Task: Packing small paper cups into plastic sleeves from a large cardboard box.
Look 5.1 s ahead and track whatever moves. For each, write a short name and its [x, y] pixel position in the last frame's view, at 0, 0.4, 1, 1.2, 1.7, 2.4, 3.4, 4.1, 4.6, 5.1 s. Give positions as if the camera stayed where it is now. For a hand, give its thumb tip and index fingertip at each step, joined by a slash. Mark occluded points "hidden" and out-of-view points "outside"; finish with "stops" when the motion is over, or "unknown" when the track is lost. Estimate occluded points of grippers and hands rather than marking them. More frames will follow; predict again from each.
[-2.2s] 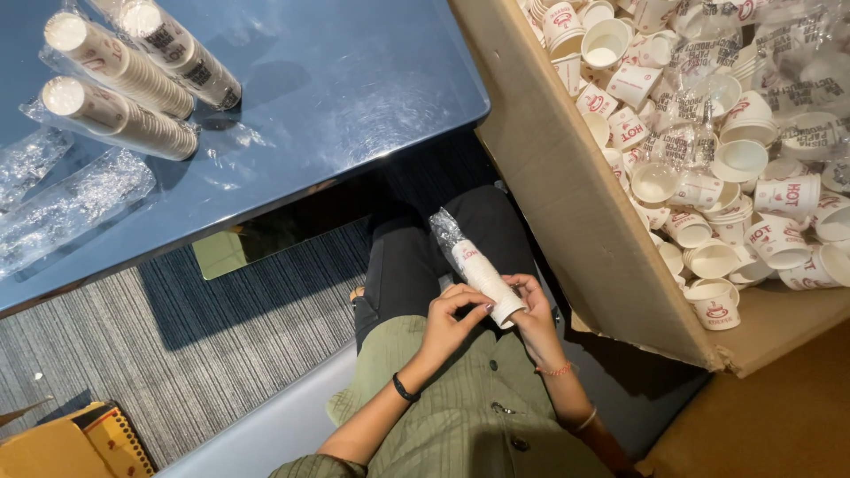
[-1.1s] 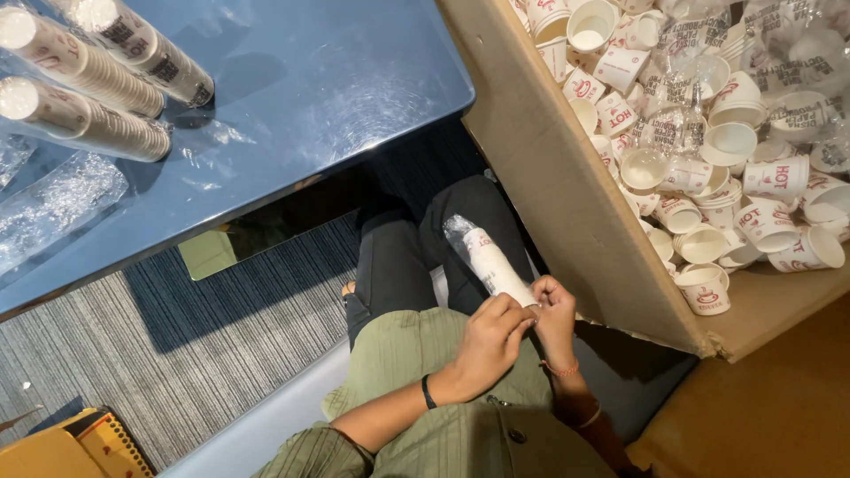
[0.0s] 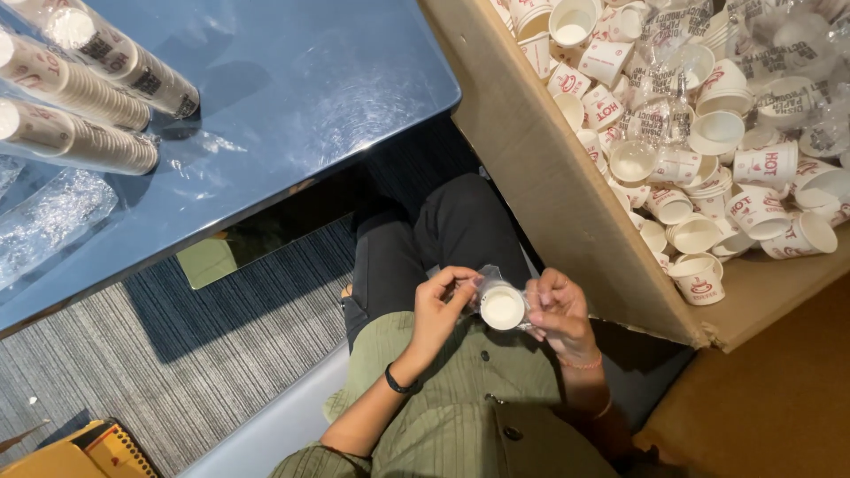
stack of paper cups in a plastic sleeve: [501, 303] [509, 307] [499, 341] [498, 349] [512, 332] [472, 279] [140, 150] [135, 143] [100, 120] [144, 140]
left hand: [474, 281]/[478, 278] [480, 293]/[484, 276] [507, 324]/[505, 284] [506, 332]/[499, 317] [510, 347]/[504, 281] [490, 315]/[469, 241] [195, 170]/[123, 176] [177, 168]/[96, 174] [141, 124]/[58, 106] [473, 311]/[397, 238]
right hand: [534, 314]/[546, 300] [533, 303]/[554, 303] [520, 302]/[518, 291] [519, 299]/[521, 296] [554, 279]/[545, 278] [532, 270]/[533, 250] [437, 284]/[436, 281] [437, 282]/[436, 280] [436, 280]/[435, 277] [427, 284]/[428, 272]

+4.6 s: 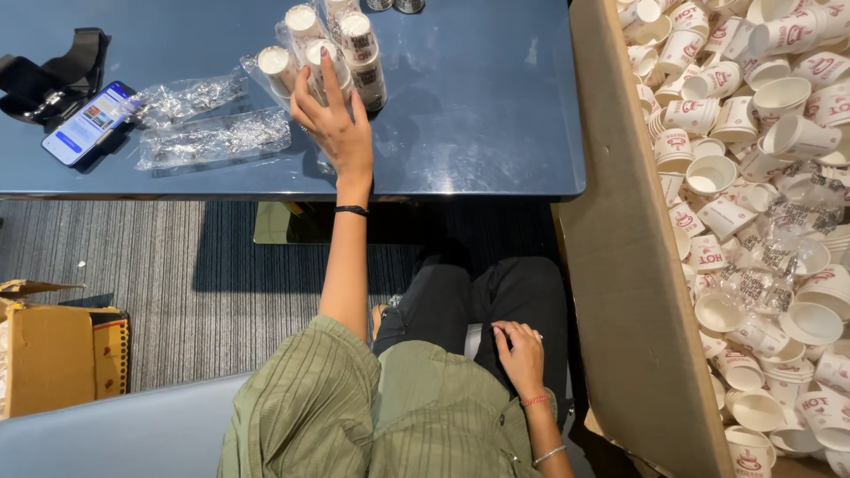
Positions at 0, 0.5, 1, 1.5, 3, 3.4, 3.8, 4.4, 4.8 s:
stack of paper cups in a plastic sleeve: [332, 80] [354, 104] stops
white paper cup with red print: hidden hidden hidden hidden outside [849, 290] outside outside [787, 282]
left hand: [356, 95]/[328, 58] [547, 365]/[515, 269] [533, 460]/[546, 453] outside [750, 282]/[794, 259] [745, 297]/[786, 277] [755, 305]/[789, 283] [748, 304]/[792, 279] [746, 299]/[804, 271]
right hand: [495, 329]/[494, 326] [485, 328]/[489, 319] [465, 396]/[467, 381] unknown

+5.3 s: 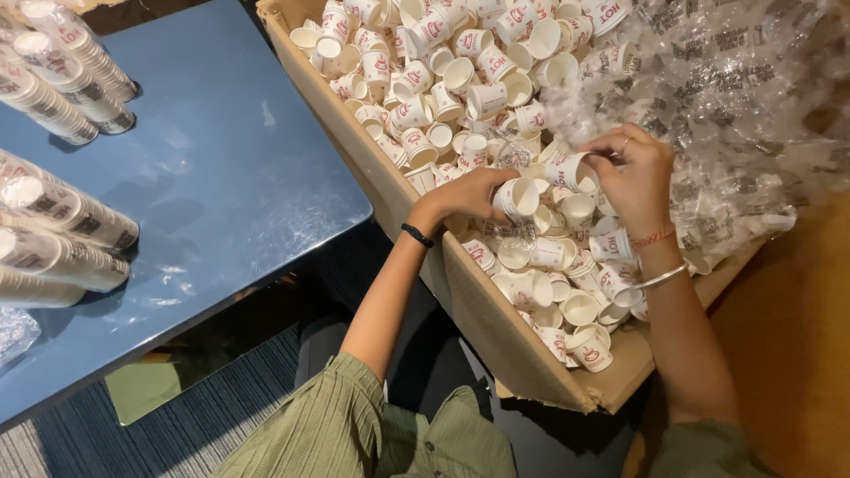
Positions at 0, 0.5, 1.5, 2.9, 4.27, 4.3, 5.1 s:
stack of nested white paper cups: [514, 198] [502, 183] [504, 184] [512, 159] [525, 166] stops
white paper cup with red print: [571, 173] [525, 180] hidden hidden hidden hidden hidden
left hand: [508, 224]/[528, 184] [498, 210]/[517, 173] [501, 211]/[516, 172] [517, 190]/[526, 135] [527, 194]/[536, 127] [526, 195]/[533, 130] [523, 197]/[525, 137]
right hand: [589, 159]/[584, 150] [545, 162]/[539, 151] [548, 151]/[546, 144] [551, 158]/[552, 150] [574, 167]/[575, 161] [583, 161]/[582, 156] [560, 176]/[557, 178]

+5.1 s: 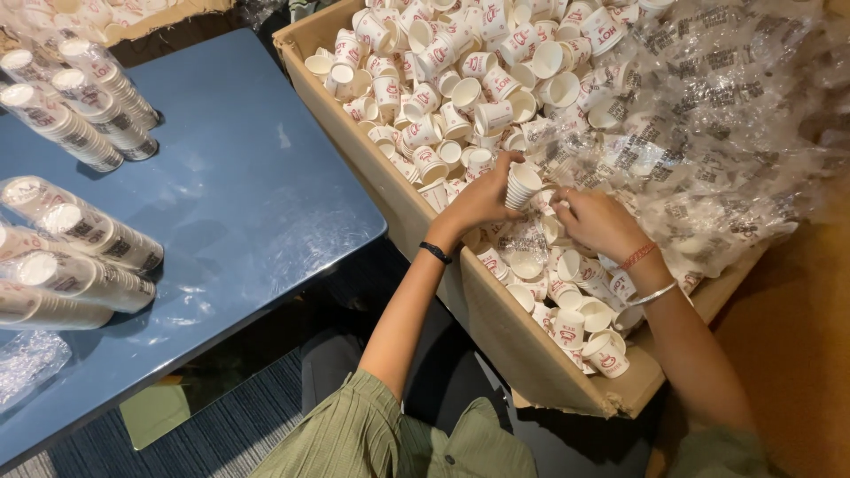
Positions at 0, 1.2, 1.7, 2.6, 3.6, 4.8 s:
white paper cup with red print: hidden [582, 180] [563, 189] hidden hidden hidden
white paper cup with red print: hidden hidden hidden [574, 178] [546, 188] hidden
left hand: [523, 219]/[523, 160] [519, 228]/[529, 176] [515, 232]/[538, 175] [516, 221]/[541, 164] [515, 227]/[542, 169] [518, 211]/[519, 146]
right hand: [559, 197]/[556, 199] [604, 172]/[604, 161] [582, 176]/[576, 166] [597, 165]/[591, 154] [578, 168]/[576, 162] [552, 258]/[559, 252]

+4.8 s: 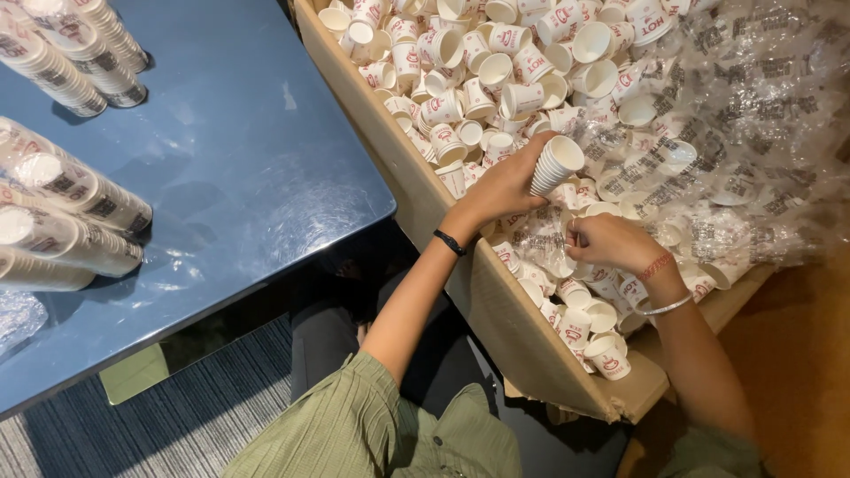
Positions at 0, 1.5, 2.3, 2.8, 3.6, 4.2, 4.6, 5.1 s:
stack of nested white paper cups: [554, 166] [552, 153] [550, 170] [541, 169] [528, 142] [525, 136] [520, 153] [524, 156]
white paper cup with red print: hidden hidden [581, 150] [549, 162] hidden hidden hidden hidden
white paper cup with red print: hidden hidden hidden hidden [497, 247] [515, 241] [507, 238] [556, 223]
left hand: [545, 201]/[556, 132] [536, 191]/[552, 136] [540, 200]/[565, 131] [526, 203]/[536, 145] [517, 175]/[519, 120] [513, 166]/[516, 114] [505, 162]/[519, 127] [508, 160]/[521, 131]
right hand: [570, 252]/[577, 245] [601, 192]/[600, 182] [604, 168]/[601, 160] [549, 212]/[557, 213] [507, 259]/[515, 238] [533, 262]/[520, 233] [518, 269]/[500, 252] [556, 243]/[534, 207]

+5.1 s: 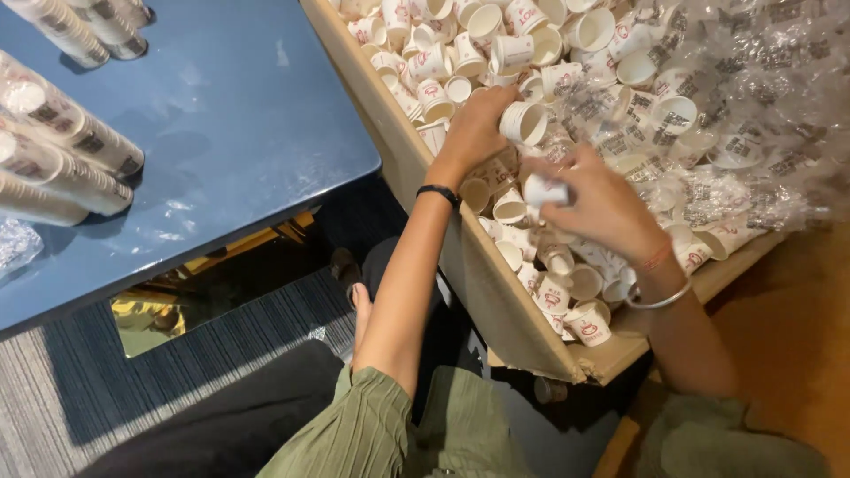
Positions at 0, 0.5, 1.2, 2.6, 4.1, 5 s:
stack of nested white paper cups: [522, 123] [525, 126] [522, 133] [416, 249] [402, 254] [403, 259]
white paper cup with red print: [547, 190] [569, 116] [564, 130] [425, 226] [411, 209] [409, 250]
left hand: [506, 128]/[518, 97] [521, 139]/[534, 107] [518, 141]/[532, 106] [407, 274]/[415, 231] [410, 282]/[400, 223] [406, 284]/[410, 230]
right hand: [547, 211]/[526, 173] [568, 145]/[574, 127] [571, 158]/[584, 129] [434, 260]/[426, 214] [434, 223]/[428, 209] [482, 216]/[468, 183]

